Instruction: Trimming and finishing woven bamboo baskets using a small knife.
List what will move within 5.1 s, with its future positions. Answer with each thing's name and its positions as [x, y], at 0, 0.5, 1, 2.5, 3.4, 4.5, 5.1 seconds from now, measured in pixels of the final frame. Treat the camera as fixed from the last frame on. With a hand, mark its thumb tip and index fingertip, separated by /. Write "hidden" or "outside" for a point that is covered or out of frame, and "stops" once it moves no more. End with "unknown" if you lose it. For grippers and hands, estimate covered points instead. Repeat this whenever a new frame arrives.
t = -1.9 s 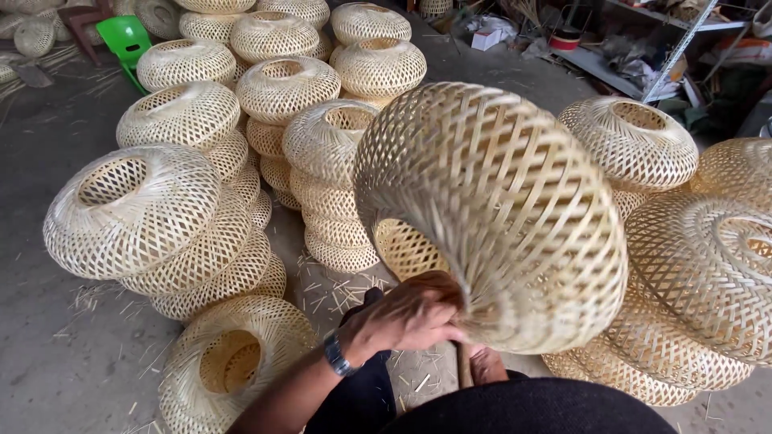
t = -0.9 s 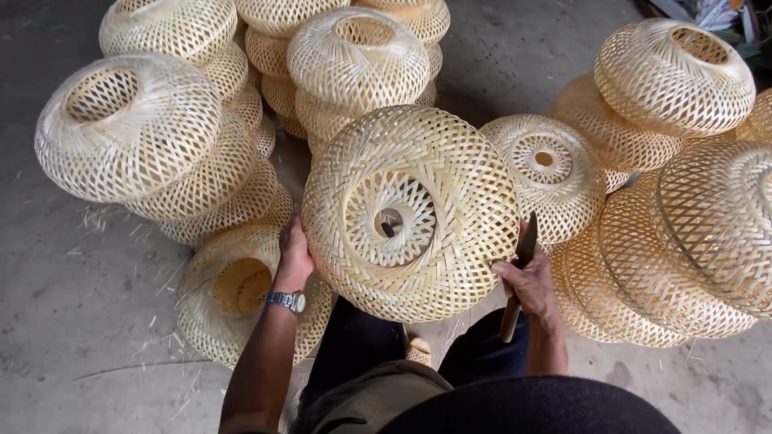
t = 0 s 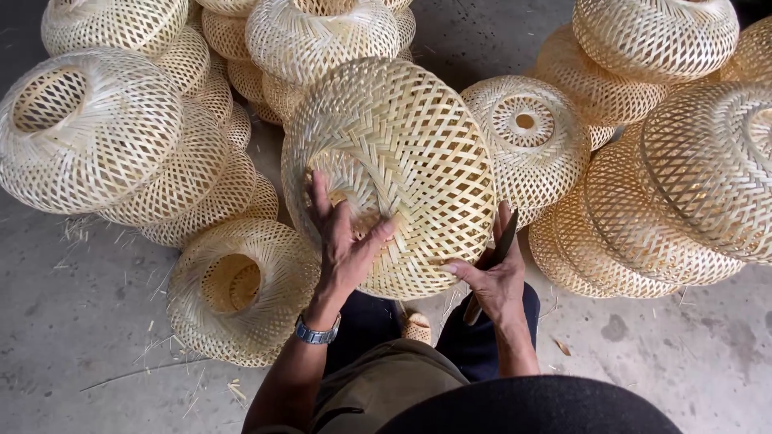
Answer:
round woven bamboo basket: [388, 178] [382, 160] [383, 142] [381, 106] [388, 136] [390, 127] [384, 125]
small dark knife: [492, 265] [490, 252] [477, 260] [508, 218] [516, 233] [477, 285] [472, 223]
left hand: [393, 225]/[359, 226] [371, 201]/[370, 195] [412, 208]/[369, 200] [391, 199]/[350, 159] [361, 179]/[346, 150] [339, 188]/[311, 129] [344, 189]/[338, 150]
right hand: [448, 266]/[502, 203] [455, 251]/[490, 187] [447, 266]/[482, 201] [497, 189]/[501, 154] [543, 195]/[520, 163] [462, 237]/[483, 187] [463, 234]/[475, 191]

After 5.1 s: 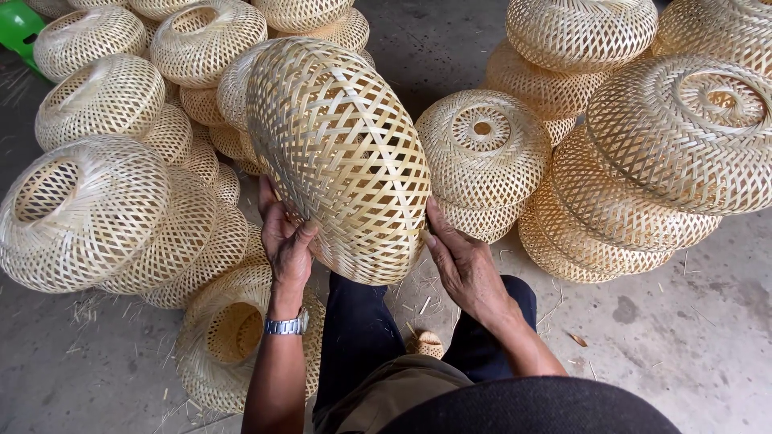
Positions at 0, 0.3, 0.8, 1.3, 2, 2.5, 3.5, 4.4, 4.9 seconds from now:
round woven bamboo basket: [338, 159] [326, 155] [270, 142] [323, 171] [322, 174] [321, 179] [303, 164] stops
small dark knife: [431, 231] [438, 226] [485, 291] [466, 291] [415, 230] [451, 246] [410, 242] [424, 241] [418, 238]
left hand: [310, 223]/[303, 189] [320, 223]/[299, 196] [335, 217]/[278, 215] [308, 223]/[288, 199] [323, 226]/[303, 222] [274, 236]/[264, 194] [307, 243]/[288, 215] [312, 244]/[290, 219] [315, 249]/[284, 211]
right hand: [425, 243]/[427, 201] [443, 235]/[430, 201] [443, 214]/[441, 192] [425, 231]/[437, 186] [405, 227]/[402, 193] [440, 248]/[446, 206] [405, 255]/[405, 215] [415, 252]/[430, 196] [411, 250]/[406, 208]

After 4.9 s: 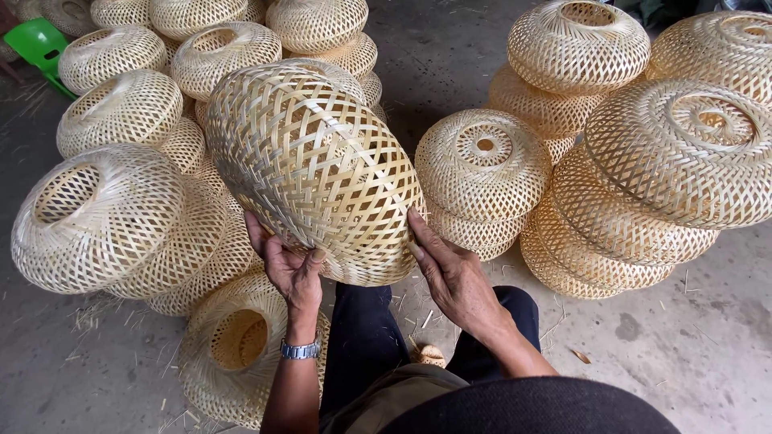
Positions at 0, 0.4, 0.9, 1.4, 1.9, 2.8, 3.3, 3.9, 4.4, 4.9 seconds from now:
round woven bamboo basket: [315, 175] [294, 172] [305, 181] [346, 195] [343, 191] [269, 151] [263, 153] [301, 167] stops
small dark knife: [419, 245] [447, 293] [453, 230] [453, 231] [438, 223] [437, 262] [460, 290] [421, 242] [400, 242] [403, 240]
left hand: [320, 255]/[290, 219] [333, 256]/[291, 234] [320, 243]/[288, 243] [326, 228]/[317, 217] [339, 233]/[319, 231] [377, 228]/[315, 234] [299, 218]/[263, 224] [257, 243]/[257, 202] [258, 243]/[268, 219] unknown
right hand: [412, 256]/[408, 216] [423, 245]/[426, 208] [447, 235]/[458, 193] [445, 243]/[443, 183] [430, 238]/[422, 198] [433, 193]/[433, 169] [424, 234]/[425, 218] [418, 247]/[425, 211] [392, 250]/[403, 195] [397, 251]/[408, 195]

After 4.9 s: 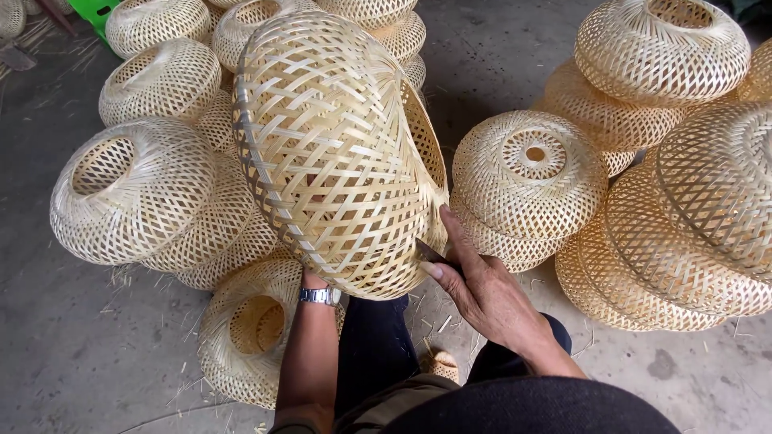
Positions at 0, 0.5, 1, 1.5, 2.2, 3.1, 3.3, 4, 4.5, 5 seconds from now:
round woven bamboo basket: [337, 159] [336, 155] [336, 150] [351, 166] [367, 177] [379, 183] [351, 177] [347, 181] [345, 184] [359, 195]
small dark knife: [439, 259] [438, 265] [435, 264] [466, 318] [436, 257] [479, 294] [478, 300] [468, 335] [464, 318] [423, 296]
right hand: [431, 272]/[450, 209] [437, 276]/[443, 213] [431, 281]/[424, 237] [438, 273]/[429, 240] [437, 280]/[426, 228] [466, 275]/[469, 252] [466, 299]/[474, 280] [455, 337]/[463, 340] [455, 306]/[451, 293] [414, 313]/[425, 248]

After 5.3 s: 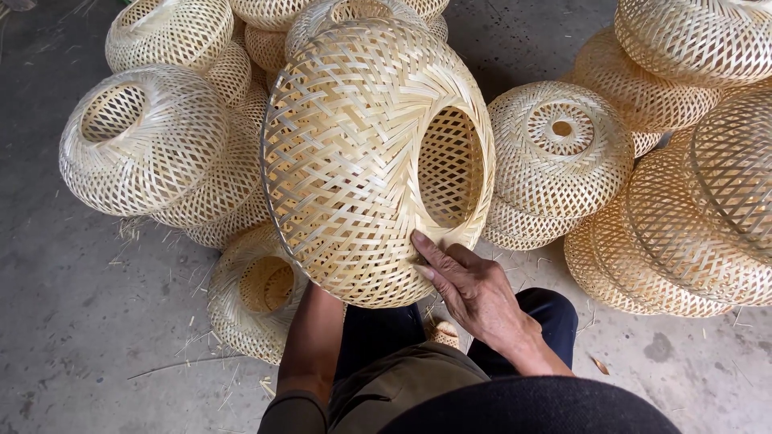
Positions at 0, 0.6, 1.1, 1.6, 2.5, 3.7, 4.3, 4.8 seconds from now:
round woven bamboo basket: [376, 163] [386, 164] [390, 165] [385, 135] [361, 161] [382, 203] [377, 204] [364, 194]
small dark knife: [432, 262] [433, 267] [449, 264] [470, 282] [494, 304] [488, 294] [500, 310] [499, 288]
left hand: [299, 279]/[324, 257] [302, 280]/[326, 259] [319, 193]/[340, 181] [323, 166]/[345, 157] [301, 183]/[301, 161] [409, 280]/[382, 234] [428, 275]/[425, 257] [413, 261]/[415, 241]
right hand: [422, 280]/[414, 236] [423, 285]/[429, 222] [453, 258]/[451, 225] [454, 301]/[442, 267] [515, 237]/[471, 248] [458, 263]/[475, 232] [508, 256]/[496, 238] [491, 280]/[497, 252]

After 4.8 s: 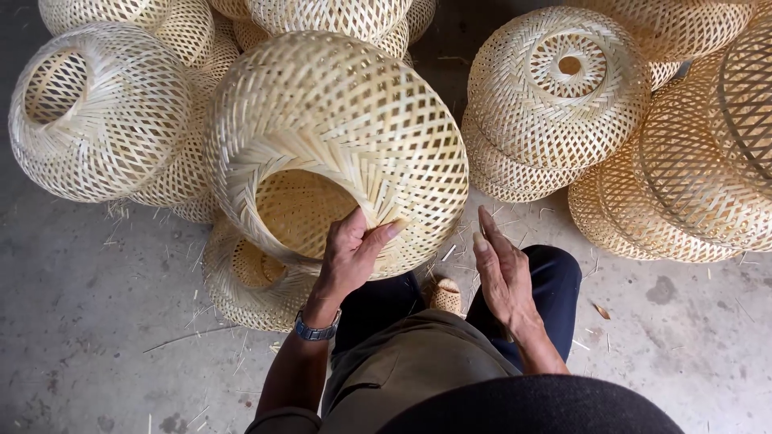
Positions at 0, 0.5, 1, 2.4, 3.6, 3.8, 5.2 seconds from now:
round woven bamboo basket: [337, 154] [337, 150] [327, 154] [336, 153] [335, 158] [329, 155] [367, 126]
small dark knife: [489, 247] [474, 243] [429, 221] [407, 199] [426, 171] [409, 234] [518, 250]
left hand: [396, 224]/[396, 202] [396, 217]/[398, 192] [410, 214]/[414, 192] [413, 212]/[418, 204] [360, 175]/[369, 173] [353, 170]/[360, 154] [406, 221]/[420, 209]
right hand: [479, 239]/[486, 209] [467, 251]/[479, 212] [418, 229]/[447, 167] [401, 212]/[402, 157] [420, 190]/[447, 122] [405, 251]/[410, 180] [458, 217]/[507, 129]

